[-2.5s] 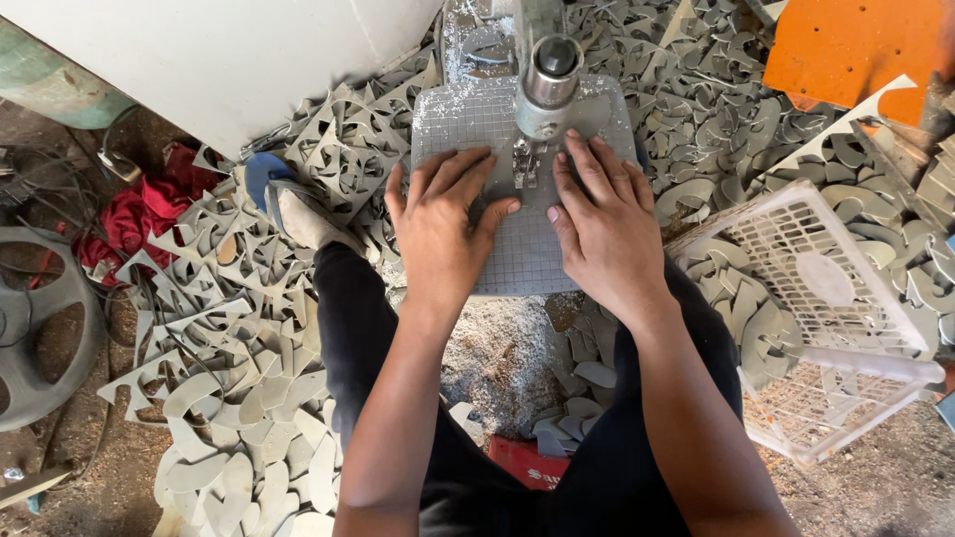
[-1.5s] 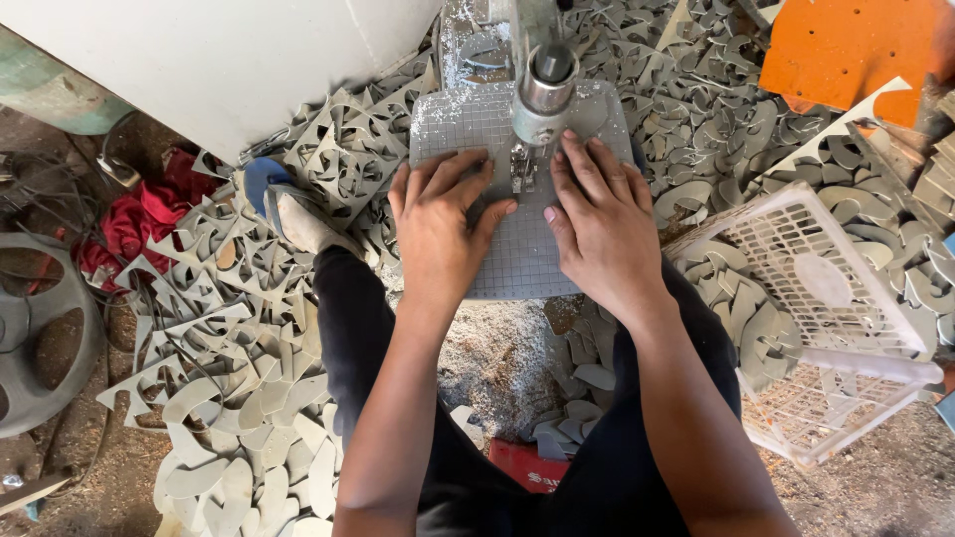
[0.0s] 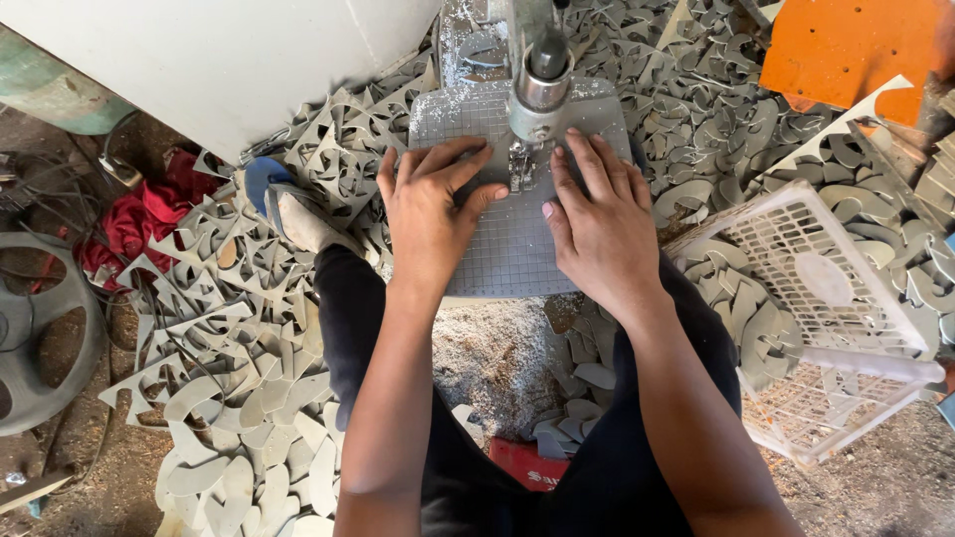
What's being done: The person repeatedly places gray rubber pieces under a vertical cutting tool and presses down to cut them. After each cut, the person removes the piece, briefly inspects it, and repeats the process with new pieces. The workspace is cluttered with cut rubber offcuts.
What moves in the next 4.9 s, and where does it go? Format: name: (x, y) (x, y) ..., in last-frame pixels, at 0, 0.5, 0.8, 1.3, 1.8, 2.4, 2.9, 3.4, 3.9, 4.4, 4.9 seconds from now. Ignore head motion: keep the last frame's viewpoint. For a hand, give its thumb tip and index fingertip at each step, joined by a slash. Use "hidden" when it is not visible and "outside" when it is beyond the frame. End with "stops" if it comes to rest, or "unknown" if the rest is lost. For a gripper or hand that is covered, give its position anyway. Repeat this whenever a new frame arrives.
gray curved rubber piece: (512, 176) (511, 174) (510, 173) (512, 195) (511, 172) (501, 153) (454, 113) (442, 206) (649, 283) (795, 330) (795, 330)
left hand: (510, 195)/(490, 149) (507, 191)/(491, 147) (506, 189)/(489, 148) (505, 211)/(489, 178) (503, 188)/(492, 149) (495, 161)/(484, 133) (469, 182)/(462, 144) (474, 266)/(477, 233) (513, 341)/(532, 309) (539, 391)/(534, 373) (571, 279)/(560, 275)
right hand: (551, 206)/(560, 157) (552, 206)/(562, 155) (551, 205)/(563, 156) (550, 228)/(560, 176) (545, 214)/(560, 160) (545, 208)/(563, 159) (557, 204)/(550, 163) (711, 161)/(722, 139) (665, 339)/(674, 304) (642, 177)/(675, 125) (601, 167)/(604, 145)

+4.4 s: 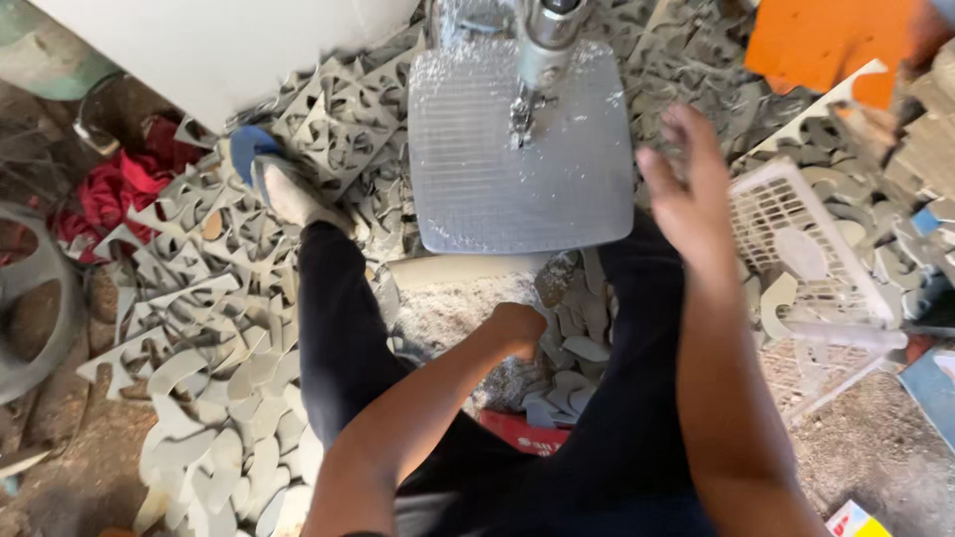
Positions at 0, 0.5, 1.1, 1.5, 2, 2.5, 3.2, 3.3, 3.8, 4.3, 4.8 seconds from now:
brownish-gray curved rubber piece: hidden hidden hidden hidden (566, 223) (550, 198) (547, 190) (547, 190) (545, 188) (536, 190) (532, 187)
left hand: (530, 360)/(524, 344) (561, 253)/(550, 250) (595, 270)/(584, 278) (542, 317)/(534, 304) (504, 223)/(506, 213) (515, 210)/(496, 164) (522, 216)/(502, 175) (521, 214)/(502, 173) (520, 214)/(500, 180) (502, 211)/(493, 168) (517, 222)/(484, 182)
right hand: (636, 143)/(669, 92) (598, 131)/(599, 112) (604, 135)/(603, 111) (593, 139)/(598, 113) (684, 179)/(652, 165) (638, 182)/(637, 168) (568, 233)/(577, 189) (568, 229)/(576, 187) (568, 228)/(577, 188) (551, 234)/(565, 199) (545, 235)/(559, 199)

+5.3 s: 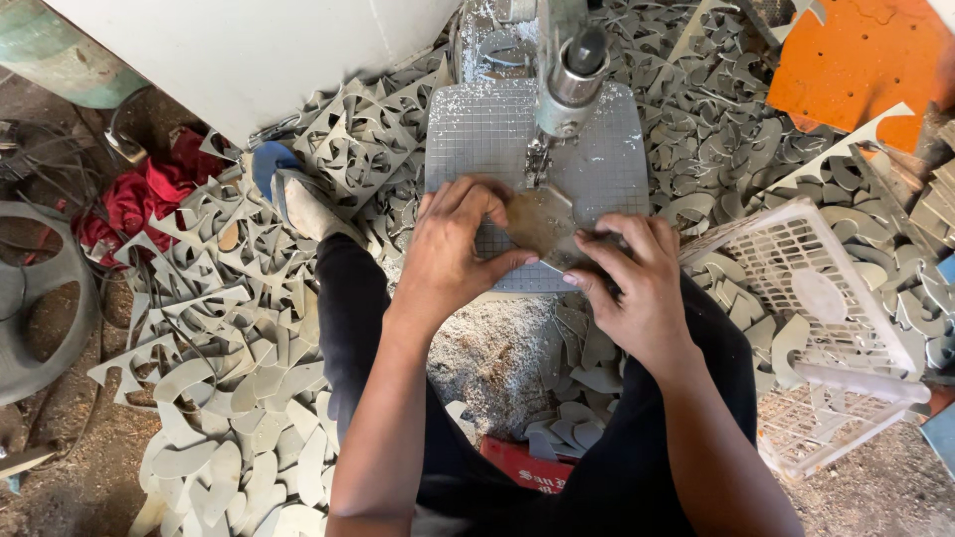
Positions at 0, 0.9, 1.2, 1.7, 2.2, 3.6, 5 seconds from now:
brownish-gray curved rubber piece: (548, 228) (545, 229) (544, 228) (542, 254) (538, 236) (564, 243) (513, 231)
left hand: (531, 264)/(494, 227) (529, 262)/(494, 228) (527, 258)/(494, 231) (529, 295)/(492, 238) (514, 286)/(482, 211) (517, 261)/(512, 211) (502, 234)/(491, 180)
right hand: (566, 277)/(577, 242) (562, 275)/(574, 244) (560, 273)/(574, 245) (574, 285)/(588, 245) (575, 250)/(588, 213) (586, 282)/(614, 228) (508, 297)/(539, 247)

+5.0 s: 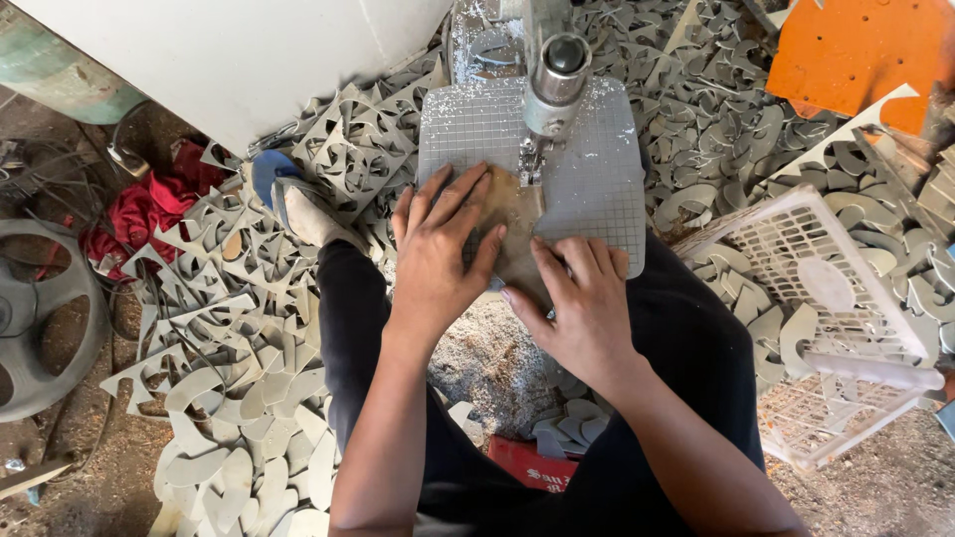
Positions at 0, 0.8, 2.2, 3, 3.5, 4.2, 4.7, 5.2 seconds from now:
brownish-gray curved rubber piece: (510, 231) (509, 224) (510, 220) (511, 216) (510, 213) (509, 205) (506, 199) (504, 190)
left hand: (499, 234)/(486, 181) (488, 218)/(486, 172) (516, 212)/(485, 164) (499, 191)/(484, 152) (493, 187)/(483, 150) (488, 181)/(483, 141) (488, 170)/(483, 131) (488, 160)/(481, 121)
right hand: (508, 297)/(537, 246) (496, 285)/(527, 238) (507, 286)/(535, 253) (503, 273)/(528, 246) (500, 266)/(524, 242) (496, 261)/(520, 241) (495, 255)/(517, 236) (494, 244)/(514, 230)

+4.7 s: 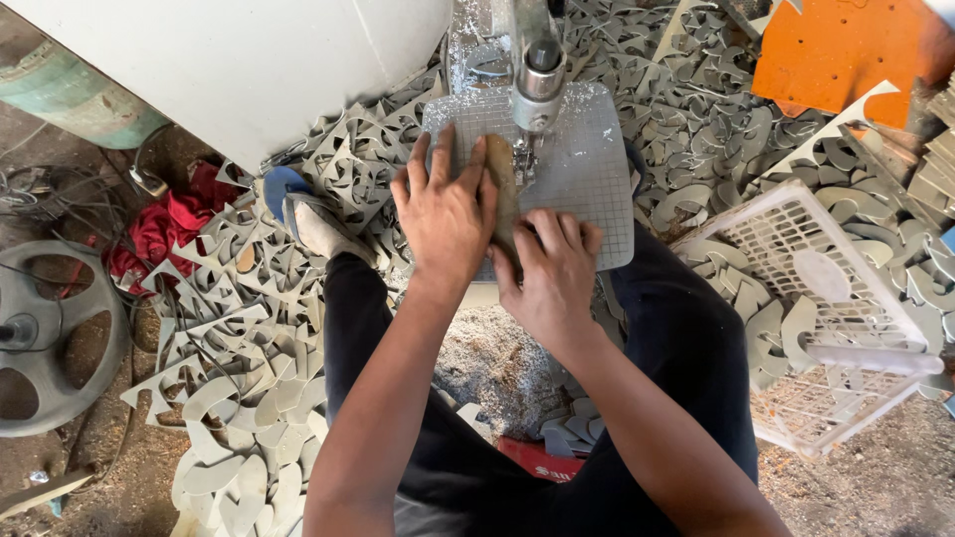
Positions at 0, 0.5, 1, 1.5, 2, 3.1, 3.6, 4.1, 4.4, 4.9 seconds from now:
brownish-gray curved rubber piece: (504, 200) (502, 191) (501, 185) (495, 183) (543, 228) (546, 221) stops
left hand: (486, 174)/(480, 138) (486, 164)/(478, 128) (487, 147)/(478, 111) (472, 141)/(453, 104) (526, 244)/(486, 219) (541, 252)/(505, 206) stops
right hand: (496, 252)/(515, 234) (495, 243)/(512, 229) (491, 233)/(508, 216) (492, 224)/(501, 212) (593, 260)/(587, 238) (572, 258)/(577, 215) stops

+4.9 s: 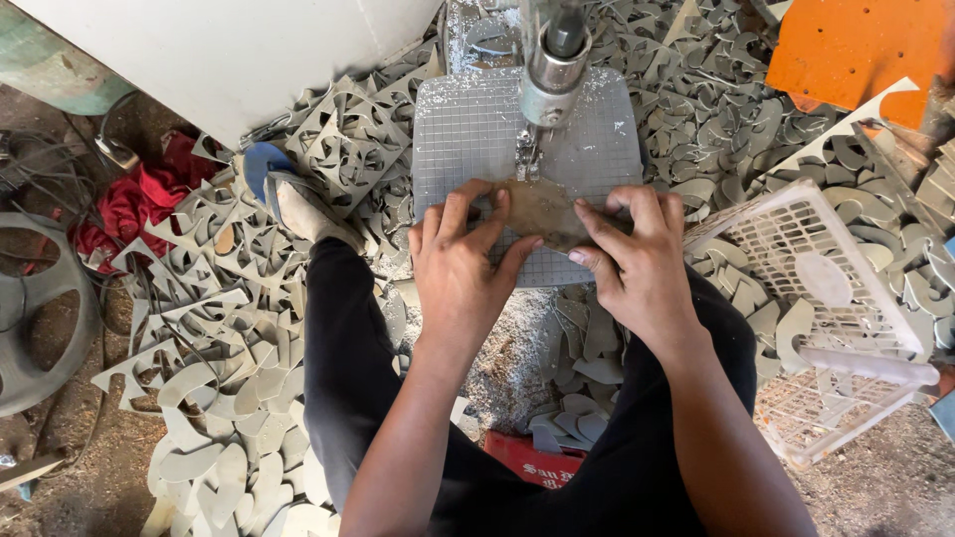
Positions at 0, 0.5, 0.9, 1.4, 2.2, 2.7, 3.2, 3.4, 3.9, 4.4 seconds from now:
brownish-gray curved rubber piece: (546, 215) (546, 213) (545, 210) (543, 209) (542, 205) stops
left hand: (537, 247)/(504, 203) (537, 246)/(505, 200) (543, 243)/(503, 191) (538, 234)/(502, 186) (537, 229)/(504, 180) (533, 220)/(502, 172) (532, 216)/(504, 166) (529, 213)/(504, 163) (520, 204)/(505, 149) (519, 206)/(492, 153)
right hand: (572, 255)/(578, 210) (569, 255)/(575, 209) (570, 255)/(574, 207) (565, 252)/(570, 206) (559, 246)/(569, 204) (555, 241)/(569, 199) (553, 239)/(571, 196) (551, 237)/(572, 196) (537, 234)/(569, 198) (536, 230)/(577, 203)

